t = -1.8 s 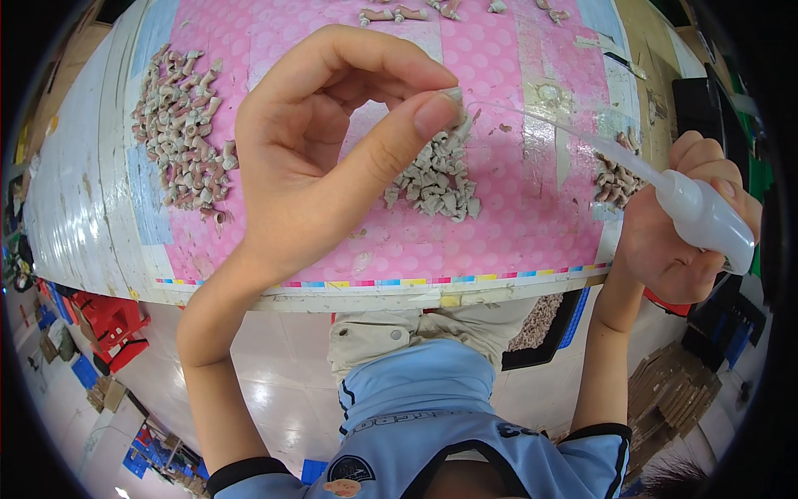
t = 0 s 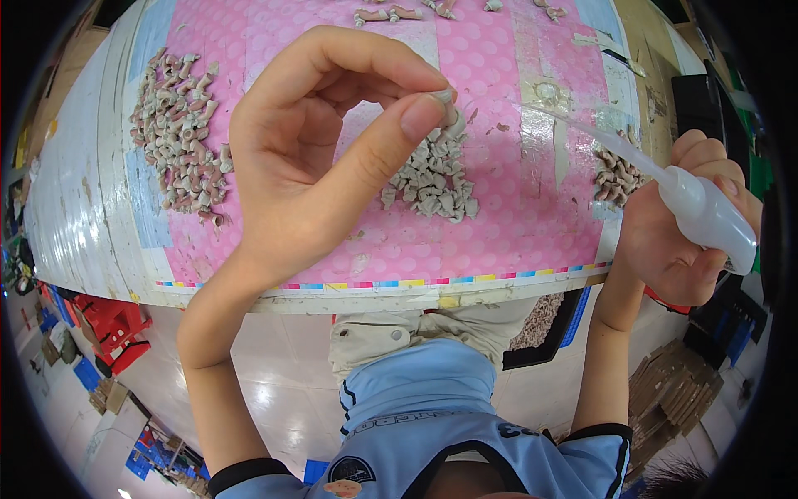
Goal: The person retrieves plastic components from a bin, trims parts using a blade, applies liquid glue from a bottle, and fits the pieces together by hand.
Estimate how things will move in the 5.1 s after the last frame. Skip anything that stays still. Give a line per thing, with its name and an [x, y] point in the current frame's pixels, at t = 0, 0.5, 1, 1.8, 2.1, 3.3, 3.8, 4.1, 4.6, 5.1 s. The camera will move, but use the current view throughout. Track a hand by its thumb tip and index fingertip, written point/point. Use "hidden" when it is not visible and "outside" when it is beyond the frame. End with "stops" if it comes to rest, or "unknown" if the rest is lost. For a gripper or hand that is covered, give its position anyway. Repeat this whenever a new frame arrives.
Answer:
translucent glue bottle with long nozzle: [703, 212] [704, 213] [698, 211] [714, 215] [709, 211] [632, 33] [529, 54] stops
small grey plastic joint piece: hidden hidden hidden hidden hidden hidden hidden [418, 93] [439, 113] [451, 113]
left hand: [413, 116]/[426, 78] [413, 115]/[426, 77] [407, 114]/[418, 82] [417, 113]/[428, 80] [413, 114]/[425, 80] [342, 28]/[355, 8] [399, 121]/[424, 111] [408, 100]/[411, 89] [437, 121]/[448, 115] [434, 109]/[446, 83]
right hand: [713, 275]/[728, 182] [714, 276]/[731, 185] [706, 278]/[723, 181] [720, 275]/[732, 182] [720, 275]/[731, 180] [641, 56]/[617, 29] [538, 72]/[552, 32] [635, 136]/[639, 129] [645, 150]/[652, 149] [508, 116]/[496, 91]

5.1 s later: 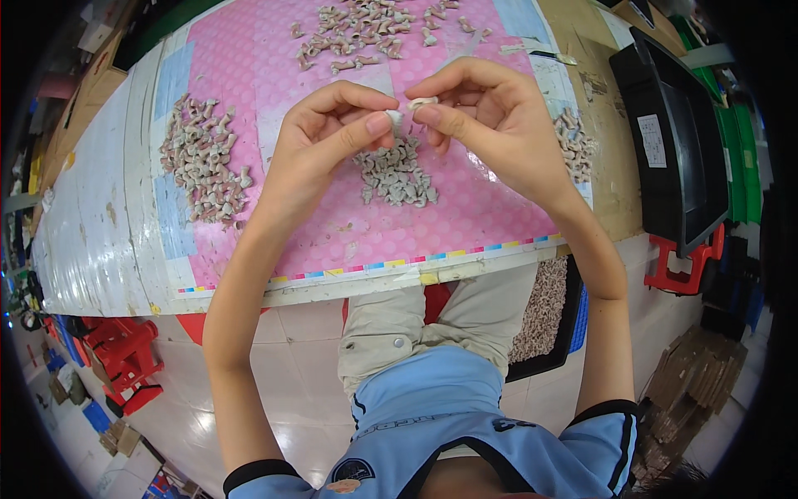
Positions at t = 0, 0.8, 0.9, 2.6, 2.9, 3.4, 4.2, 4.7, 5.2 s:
small grey plastic joint piece: [394, 121] [397, 119] [398, 119] [404, 125] [410, 127] [415, 131] [421, 173] [431, 203] [436, 208]
small beige plastic limb piece: [423, 104] [413, 129] [415, 128] [416, 120] [417, 118] [417, 122] hidden hidden hidden
left hand: [382, 119]/[389, 103] [384, 119]/[401, 109] [385, 119]/[402, 109] [382, 121]/[410, 112] [393, 130]/[411, 113] [403, 145]/[399, 110] [414, 182]/[409, 156] [422, 215]/[409, 185] [427, 222]/[415, 188]
right hand: [425, 112]/[419, 100] [427, 127]/[420, 140] [429, 126]/[420, 138] [426, 140]/[425, 121] [424, 139]/[424, 123] [436, 141]/[423, 125] [439, 160]/[431, 162] [443, 185]/[416, 167] [441, 191]/[410, 167]

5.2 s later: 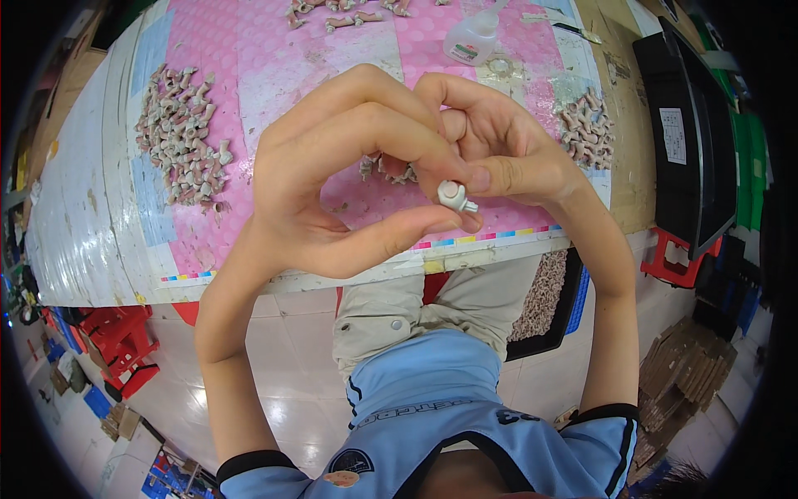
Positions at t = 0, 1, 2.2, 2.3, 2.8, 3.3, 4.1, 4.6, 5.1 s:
translucent glue bottle with long nozzle: [471, 39] [473, 32] [622, 32] [637, 43] [700, 128] [693, 151] [687, 151] [688, 156] [687, 157]
small grey plastic joint piece: [455, 197] [388, 96] [428, 120] [429, 120] [426, 112] [425, 110] hidden hidden hidden
small beige plastic limb piece: hidden [404, 74] [432, 138] [433, 137] [433, 132] [432, 131] hidden hidden hidden
left hand: [443, 214]/[431, 171] [370, 95]/[370, 83] [413, 122]/[421, 102] [417, 124]/[420, 107] [408, 119]/[413, 94] [410, 119]/[408, 95] unknown
right hand: [464, 176]/[423, 143] [471, 34]/[503, 29] [667, 64]/[609, 37] [688, 77]/[629, 31] [741, 172]/[713, 80] [738, 225]/[711, 111] [733, 227]/[705, 116] [736, 229]/[702, 126] [736, 232]/[704, 125]

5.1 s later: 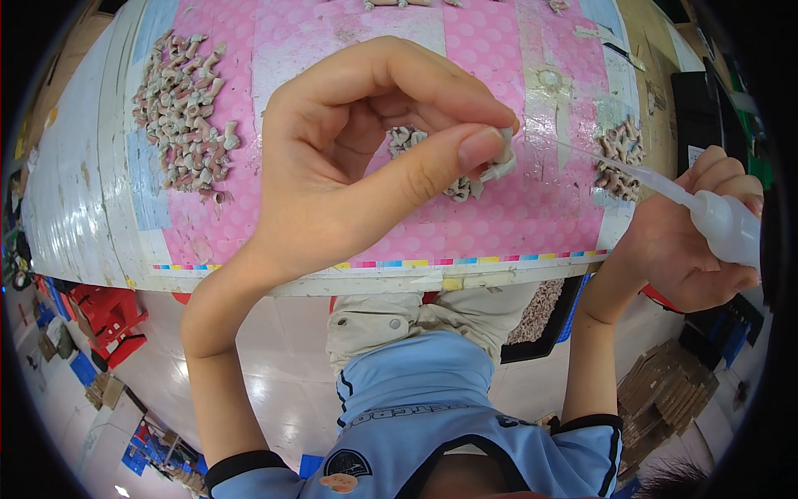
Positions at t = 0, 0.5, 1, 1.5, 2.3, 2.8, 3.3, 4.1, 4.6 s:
translucent glue bottle with long nozzle: [726, 226] [740, 197] [644, 53] [568, 32] [558, 38] stops
small grey plastic joint piece: hidden [499, 133] [398, 27] hidden hidden hidden hidden hidden hidden
small beige plastic limb piece: hidden [498, 160] [403, 43] hidden hidden hidden hidden hidden hidden
small grey plastic joint piece: hidden hidden hidden hidden hidden hidden [438, 76] [452, 79] [455, 80]
small beige plastic limb piece: hidden hidden hidden hidden hidden hidden [479, 112] [464, 96] [469, 85]
right hand: [750, 306]/[747, 200] [765, 246]/[751, 170] [663, 70]/[632, 25] [562, 41]/[579, 6] [611, 126]/[619, 123] [614, 132]/[621, 133] [516, 127]/[508, 104] [490, 89]/[457, 88] [494, 98]/[464, 87]

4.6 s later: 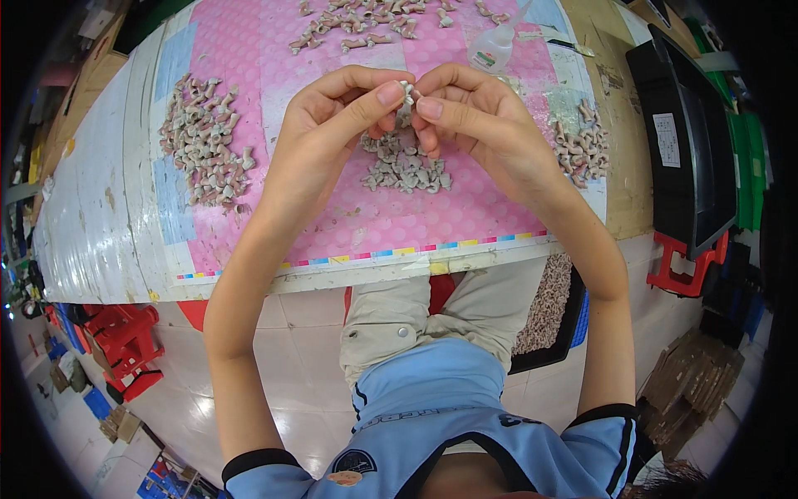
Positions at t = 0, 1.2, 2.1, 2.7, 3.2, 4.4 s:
small grey plastic joint piece: [407, 96] [411, 93] [420, 107] [431, 161] [424, 138] [433, 165]
left hand: [393, 86]/[407, 81] [397, 93]/[407, 79] [409, 114]/[419, 87] [423, 177]/[431, 146] [418, 156]/[419, 121] [428, 175]/[417, 152]
right hand: [432, 102]/[416, 100] [440, 91]/[423, 91] [452, 103]/[428, 114] [451, 149]/[419, 150] [438, 126]/[390, 159] [449, 145]/[380, 187]

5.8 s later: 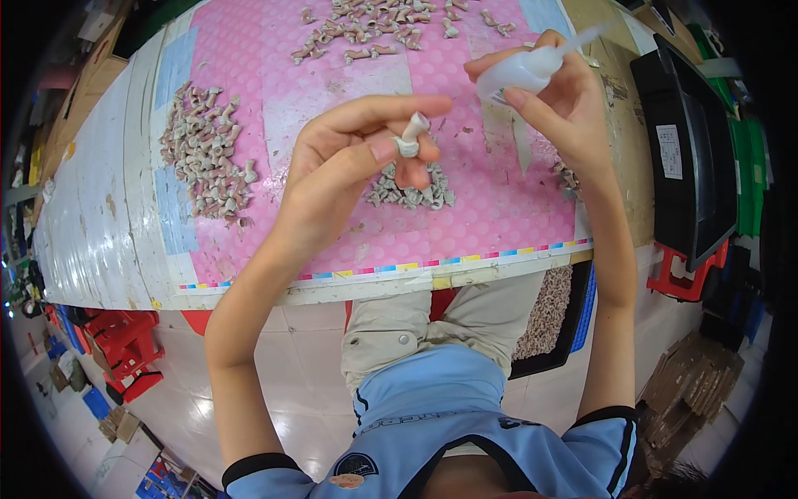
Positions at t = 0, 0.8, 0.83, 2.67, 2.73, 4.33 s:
translucent glue bottle with long nozzle: [517, 76] [586, 63] [587, 62] [644, 137] [644, 137] [646, 145]
small grey plastic joint piece: [407, 147] [421, 126] stops
small beige plastic limb piece: [416, 126] [439, 138] stops
left hand: [391, 138]/[423, 96] [420, 140]/[420, 119] [419, 140]/[419, 118] [407, 139]/[407, 119] stops
right hand: [507, 93]/[513, 59] [619, 77]/[553, 48] [624, 76]/[559, 47] [684, 172]/[668, 92] [684, 171]/[668, 91] [686, 182]/[670, 101]

